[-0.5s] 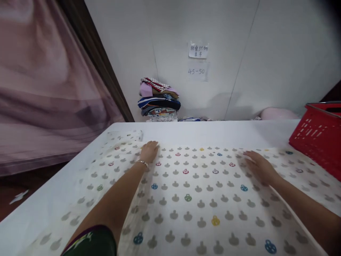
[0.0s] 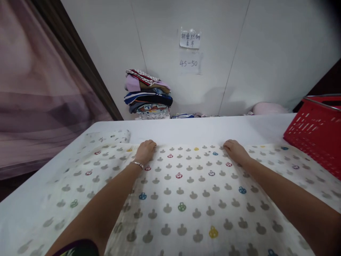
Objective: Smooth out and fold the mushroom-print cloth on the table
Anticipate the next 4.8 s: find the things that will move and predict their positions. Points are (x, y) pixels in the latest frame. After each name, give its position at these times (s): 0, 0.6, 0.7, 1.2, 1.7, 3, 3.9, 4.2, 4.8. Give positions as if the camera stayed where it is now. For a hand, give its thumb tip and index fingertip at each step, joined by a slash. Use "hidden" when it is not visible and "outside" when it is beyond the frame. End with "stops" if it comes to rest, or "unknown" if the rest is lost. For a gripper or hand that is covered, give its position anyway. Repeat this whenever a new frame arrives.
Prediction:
cream mushroom-print cloth: (198, 208) (199, 207) (198, 207) (198, 207) (198, 207) (194, 189) stops
left hand: (154, 147)/(156, 147) (149, 154)/(152, 154) (148, 154)/(152, 154) (158, 144)/(156, 148) (161, 149)/(157, 150) (153, 128)/(155, 125) (164, 136)/(167, 133) (176, 137)/(177, 136) (174, 139)/(174, 140)
right hand: (225, 147)/(222, 147) (226, 148)/(220, 143) (226, 148)/(222, 147) (225, 148)/(226, 151) (226, 148)/(225, 148) (232, 131)/(231, 131) (222, 134)/(218, 131) (214, 134)/(212, 135) (216, 139)/(214, 141)

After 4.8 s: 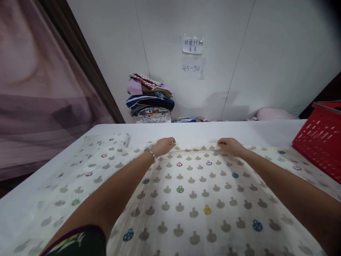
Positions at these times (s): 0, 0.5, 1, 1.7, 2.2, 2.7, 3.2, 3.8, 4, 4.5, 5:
cream mushroom-print cloth: (194, 200) (194, 201) (192, 196) (188, 193) (187, 194) (187, 196) (185, 195) (188, 196) (189, 197) (190, 197) (193, 198)
left hand: (174, 145)/(175, 145) (177, 140)/(178, 140) (191, 148)/(190, 142) stops
right hand: (219, 145)/(217, 147) (216, 139)/(215, 141) (231, 138)/(234, 143) (279, 148)/(278, 150) (274, 142)/(274, 144) (270, 142)/(268, 141) (254, 142)/(252, 140) (247, 144)/(248, 139) (238, 142)/(241, 137) (218, 144)/(219, 138) (201, 149)/(202, 141)

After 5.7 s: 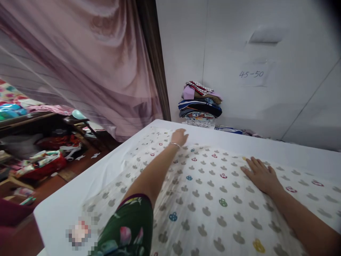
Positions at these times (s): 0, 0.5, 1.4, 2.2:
left hand: (188, 135)/(187, 131) (165, 145)/(168, 143) (165, 135)/(164, 136) (177, 136)/(178, 131)

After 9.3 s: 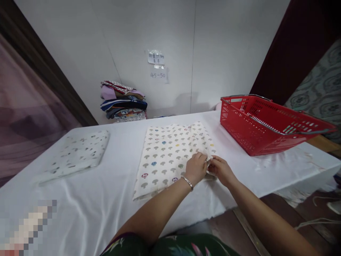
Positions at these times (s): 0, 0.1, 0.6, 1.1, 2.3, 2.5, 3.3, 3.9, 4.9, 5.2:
cream mushroom-print cloth: (173, 155) (173, 155) (174, 154) (181, 151) (171, 121) (163, 112) (125, 73) (154, 145) (161, 157) (159, 159)
left hand: (205, 163)/(207, 162) (205, 163)/(207, 162) (203, 165)/(206, 156) (147, 181)/(152, 172) (41, 107)/(38, 94) unknown
right hand: (208, 159)/(208, 160) (209, 160)/(208, 160) (209, 156)/(207, 153) (227, 131)/(228, 124) (261, 66)/(267, 52) unknown

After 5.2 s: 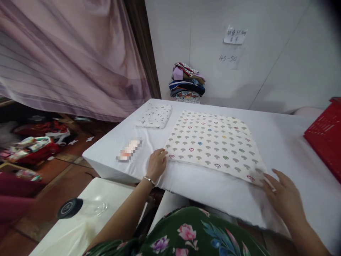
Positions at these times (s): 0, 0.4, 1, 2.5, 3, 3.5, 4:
left hand: (164, 158)/(168, 153) (162, 157)/(165, 157) (216, 130)/(215, 126) (220, 128)/(221, 127) stops
right hand: (263, 182)/(260, 174) (240, 182)/(236, 173) (245, 126)/(246, 127) (246, 123)/(244, 124) (247, 118)/(246, 119) (242, 117)/(241, 117) (241, 120)/(238, 117)

